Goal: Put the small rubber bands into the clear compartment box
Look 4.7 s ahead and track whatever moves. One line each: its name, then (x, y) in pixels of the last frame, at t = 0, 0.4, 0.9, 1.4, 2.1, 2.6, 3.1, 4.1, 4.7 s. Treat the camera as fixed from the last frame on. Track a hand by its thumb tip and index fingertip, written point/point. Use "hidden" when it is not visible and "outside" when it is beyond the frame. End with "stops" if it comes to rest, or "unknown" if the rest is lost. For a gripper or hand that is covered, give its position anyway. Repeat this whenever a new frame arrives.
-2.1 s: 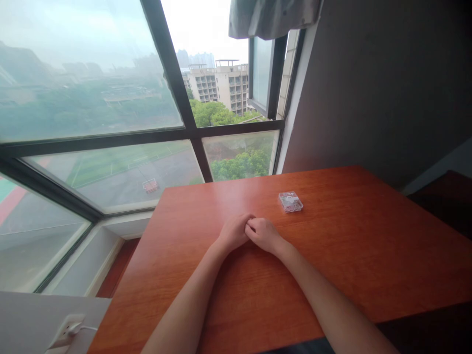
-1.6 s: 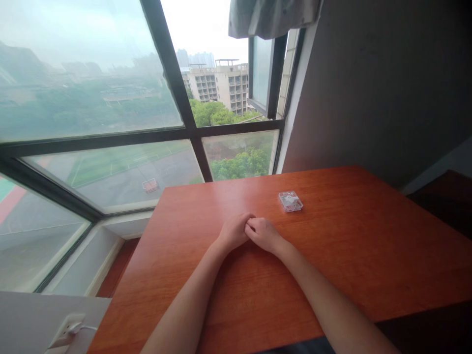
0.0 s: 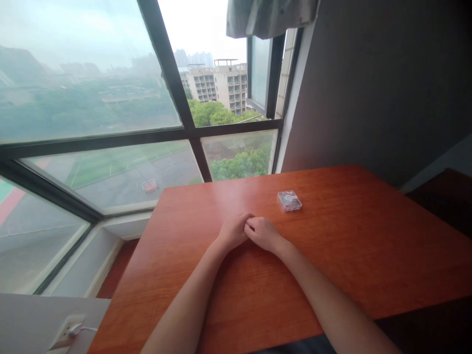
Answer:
clear compartment box: (289, 202) (289, 202) (289, 202) (289, 202) (287, 201) (253, 212) (247, 213) (242, 212) (205, 210)
clear plastic box lid: (289, 199) (289, 199) (289, 199) (289, 199) (286, 198) (253, 210) (247, 211) (246, 209) (252, 206)
left hand: (249, 230)/(256, 223) (249, 230)/(256, 223) (249, 230)/(255, 223) (249, 229)/(255, 224) (253, 227)/(255, 224) (251, 227)/(248, 202) (253, 225)/(244, 198) (254, 225)/(244, 202) (209, 223)/(213, 200)
right hand: (246, 226)/(247, 233) (246, 225)/(247, 233) (246, 225)/(247, 233) (246, 226)/(247, 233) (283, 205)/(293, 193) (254, 218)/(256, 203) (246, 220)/(247, 207) (250, 215)/(249, 205) (255, 213)/(257, 203)

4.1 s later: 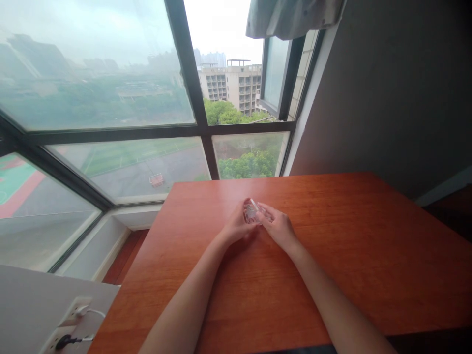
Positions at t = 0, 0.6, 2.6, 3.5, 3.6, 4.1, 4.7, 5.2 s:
clear compartment box: (251, 211) (214, 206) (204, 198) (213, 199) stops
clear plastic box lid: (256, 208) (262, 206) (262, 215) (237, 214) stops
left hand: (261, 226)/(253, 201) (217, 220)/(222, 197) (213, 202)/(197, 189) (233, 203)/(233, 205) (256, 220)/(254, 225) (271, 238)/(270, 242) stops
right hand: (258, 215)/(257, 205) (263, 213)/(265, 203) (273, 208)/(268, 215) (262, 218)/(259, 219) (265, 217)/(263, 221) (266, 216)/(269, 224) stops

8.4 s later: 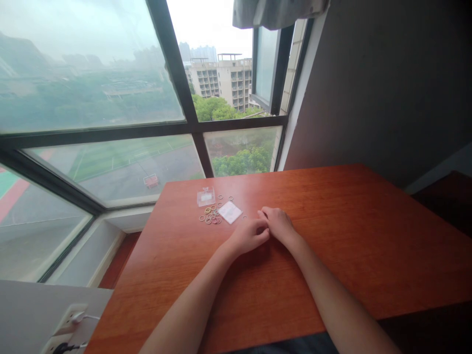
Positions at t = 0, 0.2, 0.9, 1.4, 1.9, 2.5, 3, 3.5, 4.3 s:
clear compartment box: (206, 198) (206, 198) (206, 198) (206, 198) (206, 198) (206, 198) (207, 199) (210, 201) (229, 212)
clear plastic box lid: (230, 212) (230, 212) (230, 212) (230, 212) (230, 212) (230, 212) (229, 212) (247, 196) (247, 218)
pile of small rubber bands: (210, 214) (210, 214) (210, 214) (210, 214) (210, 214) (210, 214) (210, 214) (210, 214) (228, 228)
left hand: (266, 234)/(267, 237) (266, 233)/(266, 237) (266, 233)/(265, 237) (266, 233)/(266, 237) (263, 227)/(263, 231) (198, 197)/(195, 198) (200, 199)/(199, 199) (203, 199)/(202, 197) (222, 211)/(223, 207)
right hand: (261, 213)/(265, 219) (260, 213)/(264, 219) (260, 213)/(265, 219) (260, 213)/(264, 219) (259, 214)/(264, 220) (255, 211)/(256, 215) (240, 208)/(241, 209) (258, 193)/(256, 195) (258, 210)/(256, 212)

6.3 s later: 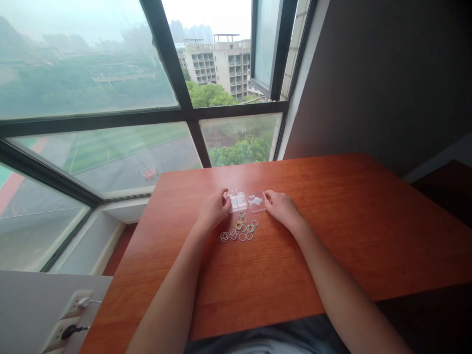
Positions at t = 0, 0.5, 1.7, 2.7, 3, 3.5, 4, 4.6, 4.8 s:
left hand: (229, 200)/(229, 192) (226, 224)/(221, 220) (238, 216)/(242, 217) (231, 202)/(229, 195) (231, 202)/(231, 196) (230, 202)/(230, 196) (231, 201)/(231, 194) (231, 200)/(229, 192) (232, 200)/(230, 189)
right hand: (268, 200)/(266, 199) (265, 200)/(265, 201) (253, 223)/(249, 222) (262, 234)/(258, 235) (260, 214)/(258, 214) (258, 214)/(256, 214) stops

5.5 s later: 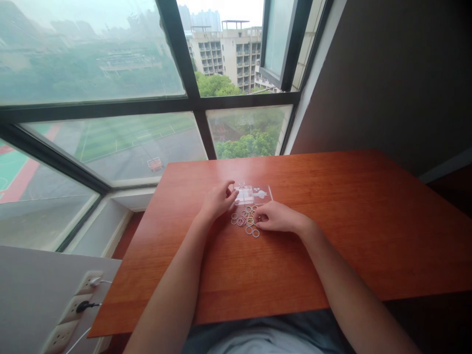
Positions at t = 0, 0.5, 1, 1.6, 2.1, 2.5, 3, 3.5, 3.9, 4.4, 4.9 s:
small pale rubber band: hidden (253, 206) (255, 193) (235, 186) hidden hidden hidden hidden hidden hidden hidden
small pale rubber band: hidden hidden hidden hidden hidden hidden hidden (255, 204) (255, 200) (255, 195) (235, 186)
left hand: (237, 192)/(236, 183) (234, 190)/(234, 182) (251, 198)/(256, 198) (234, 187)/(236, 187) (232, 188)/(234, 187) (232, 188)/(233, 187) (232, 189)/(234, 187) (234, 190)/(236, 188) (244, 194)/(248, 188) (250, 197)/(254, 198) (234, 187)/(236, 185)
right hand: (262, 224)/(260, 228) (258, 211)/(257, 212) (257, 199)/(257, 199) (261, 199)/(260, 199) (259, 206)/(258, 208) (261, 210)/(256, 212) (262, 223)/(259, 225) (258, 209)/(257, 210) (258, 203)/(257, 203) (259, 199)/(258, 199) (258, 204)/(257, 205)

